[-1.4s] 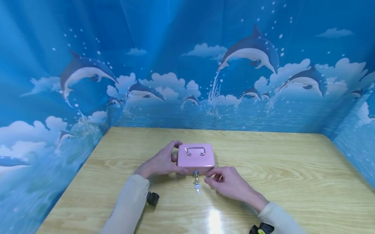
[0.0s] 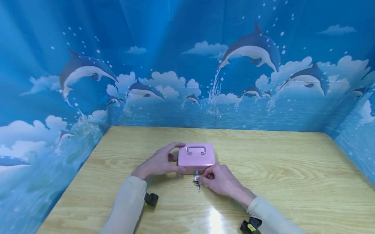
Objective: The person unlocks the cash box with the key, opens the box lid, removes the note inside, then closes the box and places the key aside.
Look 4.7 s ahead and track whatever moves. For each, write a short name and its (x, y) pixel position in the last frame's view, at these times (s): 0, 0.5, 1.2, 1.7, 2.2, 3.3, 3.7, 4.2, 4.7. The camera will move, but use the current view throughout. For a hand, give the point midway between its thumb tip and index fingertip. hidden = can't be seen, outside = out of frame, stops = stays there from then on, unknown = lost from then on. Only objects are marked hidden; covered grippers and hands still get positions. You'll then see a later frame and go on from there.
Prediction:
pink metal cash box: (196, 159) (196, 158) (196, 159) (196, 158) (196, 157) (196, 155) (196, 152) (196, 149) (196, 148)
left hand: (186, 157) (185, 157) (184, 159) (183, 160) (183, 158) (181, 143) (180, 140) (182, 137) (182, 136)
right hand: (199, 180) (206, 178) (209, 163) (208, 163) (209, 159) (212, 146) (212, 141) (210, 137) (210, 135)

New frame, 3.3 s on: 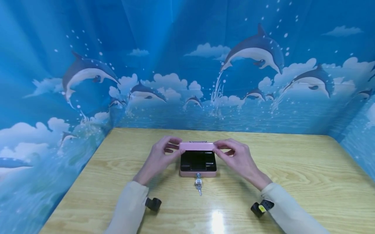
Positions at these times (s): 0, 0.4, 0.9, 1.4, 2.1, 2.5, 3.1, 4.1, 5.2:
left hand: (183, 145) (182, 142) (184, 139) (184, 138) (184, 141) (181, 144) (182, 161) stops
right hand: (214, 148) (214, 144) (212, 139) (212, 137) (212, 139) (214, 141) (201, 158) (196, 163) (202, 159)

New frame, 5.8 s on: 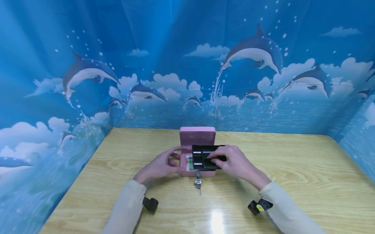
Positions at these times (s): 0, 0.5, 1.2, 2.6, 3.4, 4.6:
black plastic coin tray: (208, 157) (217, 157) (230, 155) (251, 142) (254, 140) (257, 139)
right hand: (210, 160) (219, 160) (233, 158) (254, 144) (258, 141) (248, 142)

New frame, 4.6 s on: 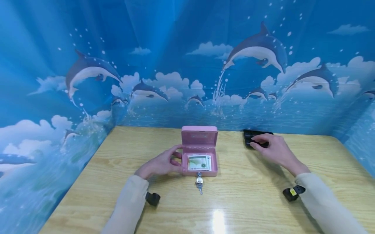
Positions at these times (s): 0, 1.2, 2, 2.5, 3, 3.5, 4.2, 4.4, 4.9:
folded green banknote: (198, 162) (198, 162) (198, 162) (198, 162) (199, 162) (200, 162) (200, 162) (202, 160) (206, 159)
right hand: (251, 142) (217, 156) (205, 158) (202, 159) (203, 157) (203, 161) (203, 158) (205, 156) (209, 153)

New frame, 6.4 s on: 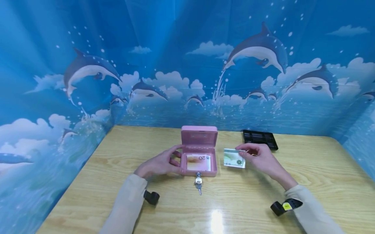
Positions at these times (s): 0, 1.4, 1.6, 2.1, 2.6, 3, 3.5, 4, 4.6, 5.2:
right hand: (237, 151) (239, 157) (239, 157) (241, 154) (229, 155) (220, 157) (211, 158) (205, 160) stops

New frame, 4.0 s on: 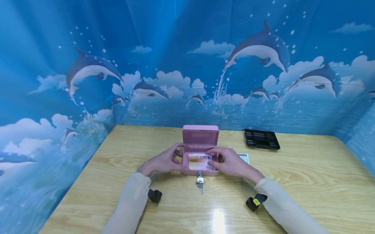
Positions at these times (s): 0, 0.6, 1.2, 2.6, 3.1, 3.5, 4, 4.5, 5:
folded orange-pink banknote: (200, 162) (200, 162) (201, 161) (206, 157) (211, 156) (216, 158) (224, 158) (231, 158) (238, 159)
right hand: (206, 160) (206, 158) (205, 159) (210, 149) (214, 149) (220, 150) (229, 150) (235, 150) (243, 151)

